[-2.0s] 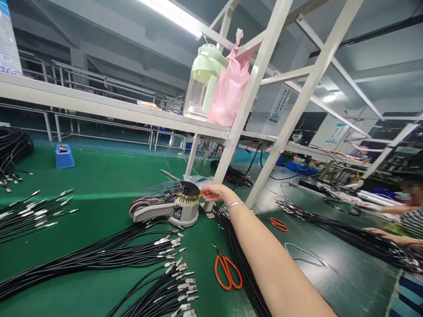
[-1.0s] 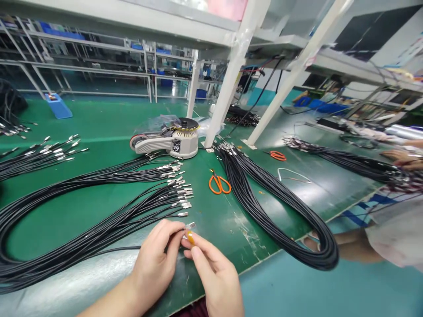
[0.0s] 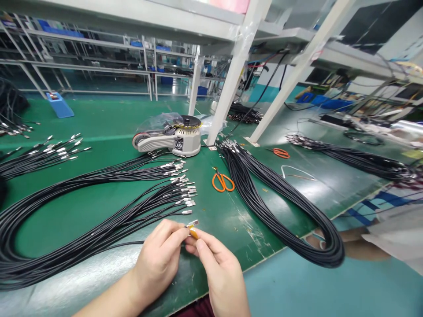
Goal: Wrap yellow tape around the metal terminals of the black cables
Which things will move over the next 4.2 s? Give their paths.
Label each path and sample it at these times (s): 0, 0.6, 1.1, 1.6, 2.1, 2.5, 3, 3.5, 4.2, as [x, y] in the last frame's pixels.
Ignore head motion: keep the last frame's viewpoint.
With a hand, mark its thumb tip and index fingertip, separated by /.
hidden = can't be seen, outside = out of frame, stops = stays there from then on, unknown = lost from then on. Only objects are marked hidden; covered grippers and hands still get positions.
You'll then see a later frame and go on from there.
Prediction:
left hand: [180, 236]/[193, 233] [181, 236]/[195, 231] [180, 234]/[193, 234] [179, 238]/[195, 233] [186, 227]/[188, 228] [183, 223]/[185, 230] [185, 224]/[186, 228] [181, 231]/[187, 232] [178, 235]/[194, 231]
right hand: [196, 238]/[189, 229] [196, 238]/[189, 228] [196, 238]/[189, 229] [194, 236]/[188, 229] [189, 233]/[184, 226] [194, 228]/[192, 215] [189, 230]/[188, 236] [191, 230]/[188, 231] [190, 226]/[188, 235]

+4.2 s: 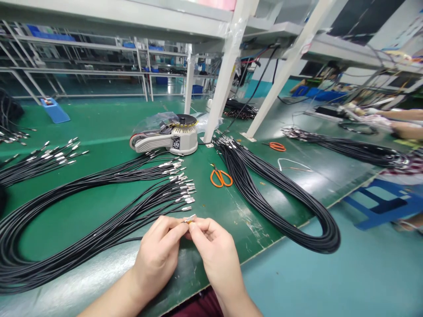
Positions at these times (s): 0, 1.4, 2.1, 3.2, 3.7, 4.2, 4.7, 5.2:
black cable with metal terminal: [122, 240] [119, 242] [117, 248] [107, 262] [95, 268] [90, 271] [113, 264] [95, 267]
piece of yellow tape: [189, 223] [188, 221] [189, 225] [189, 226] [189, 230] [194, 241] [199, 243] [203, 245]
left hand: [179, 230]/[193, 226] [177, 225]/[186, 219] [182, 224]/[187, 228] [189, 226]/[182, 239] [189, 229]/[186, 244] [194, 241]/[188, 253] [206, 244]/[204, 260] [171, 257]/[175, 249]
right hand: [190, 221]/[188, 230] [199, 227]/[192, 216] [190, 228]/[187, 232] [190, 230]/[189, 238] [191, 233]/[192, 242] [197, 241]/[195, 240] [208, 244]/[207, 251] [207, 241]/[209, 249]

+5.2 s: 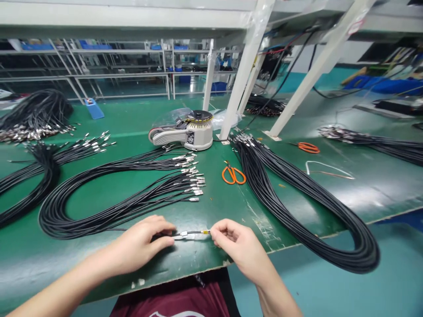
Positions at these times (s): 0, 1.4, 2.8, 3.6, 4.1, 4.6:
black cable with metal terminal: [115, 230] [139, 234] stops
black cable with metal terminal: hidden [194, 200] hidden [144, 214] [143, 219] [143, 219]
piece of yellow tape: hidden hidden hidden [216, 197] [202, 203] [202, 201]
left hand: [175, 236]/[180, 231] [190, 203]/[194, 204] unknown
right hand: [210, 229]/[211, 237] [222, 251]/[224, 271] [217, 114]/[215, 119] [215, 195]/[217, 201] [202, 205]/[202, 212] [202, 201]/[199, 208]

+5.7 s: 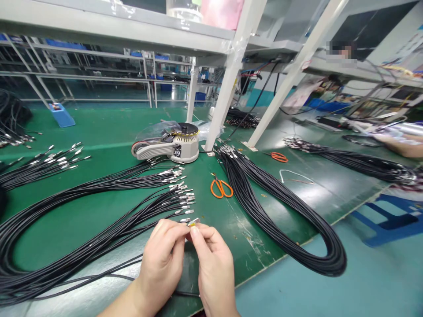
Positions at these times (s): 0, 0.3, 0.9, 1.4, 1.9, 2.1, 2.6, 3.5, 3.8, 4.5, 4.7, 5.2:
black cable with metal terminal: [124, 263] [123, 264] [124, 263] [123, 263] [123, 265] [122, 265] [122, 262] [119, 277] [117, 280] [107, 279] [102, 280] [75, 286]
piece of yellow tape: [194, 225] [193, 226] [194, 225] [195, 225] [193, 228] [191, 227] [194, 225] [193, 232] [192, 231] [191, 230] [191, 231] [192, 252]
left hand: [183, 234]/[195, 231] [183, 235]/[195, 233] [184, 235]/[195, 233] [183, 235]/[197, 225] [182, 233]/[197, 221] [180, 228]/[190, 219] [183, 232]/[190, 222] [188, 229]/[190, 239] [188, 230]/[189, 239] [191, 231]/[185, 242] [190, 234]/[187, 244] [188, 255]/[184, 269]
right hand: [194, 228]/[191, 234] [193, 228]/[191, 234] [195, 228]/[191, 233] [194, 228]/[190, 231] [196, 230]/[189, 231] [195, 232]/[189, 228] [207, 230]/[198, 223] [194, 234]/[192, 236] [194, 234]/[192, 237] [193, 233]/[190, 236] [193, 234]/[191, 237] [192, 251]/[189, 249]

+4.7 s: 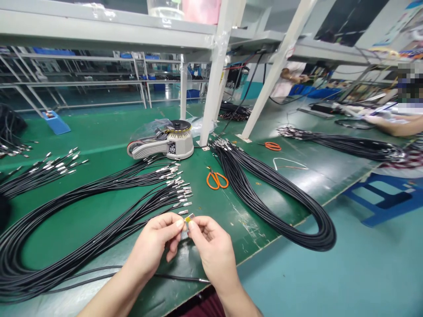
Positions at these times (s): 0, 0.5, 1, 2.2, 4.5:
black cable with metal terminal: [106, 268] [82, 272] [106, 267] [94, 276] [176, 278]
piece of yellow tape: [188, 219] [188, 237] [191, 220] [199, 240] hidden
left hand: [186, 221]/[184, 232] [184, 239]/[181, 252] [189, 222]/[192, 228] [189, 244]/[190, 255] [171, 213]/[176, 215]
right hand: [190, 222]/[188, 226] [188, 236]/[185, 234] [194, 216]/[196, 222] [203, 234]/[205, 242] [217, 238]/[214, 244]

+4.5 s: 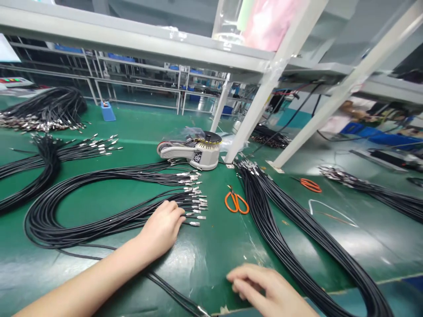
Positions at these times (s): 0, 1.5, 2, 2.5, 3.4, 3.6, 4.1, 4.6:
black cable with metal terminal: [190, 224] hidden hidden [181, 214] [134, 227] [137, 226] stops
piece of yellow tape: hidden hidden hidden [231, 154] [193, 231] stops
right hand: [227, 266]/[221, 271] [227, 144]/[225, 152] [223, 141]/[222, 144] [229, 155]/[228, 158] [196, 234]/[193, 238] [193, 232]/[191, 237] [194, 230]/[191, 234] [194, 228]/[191, 234]

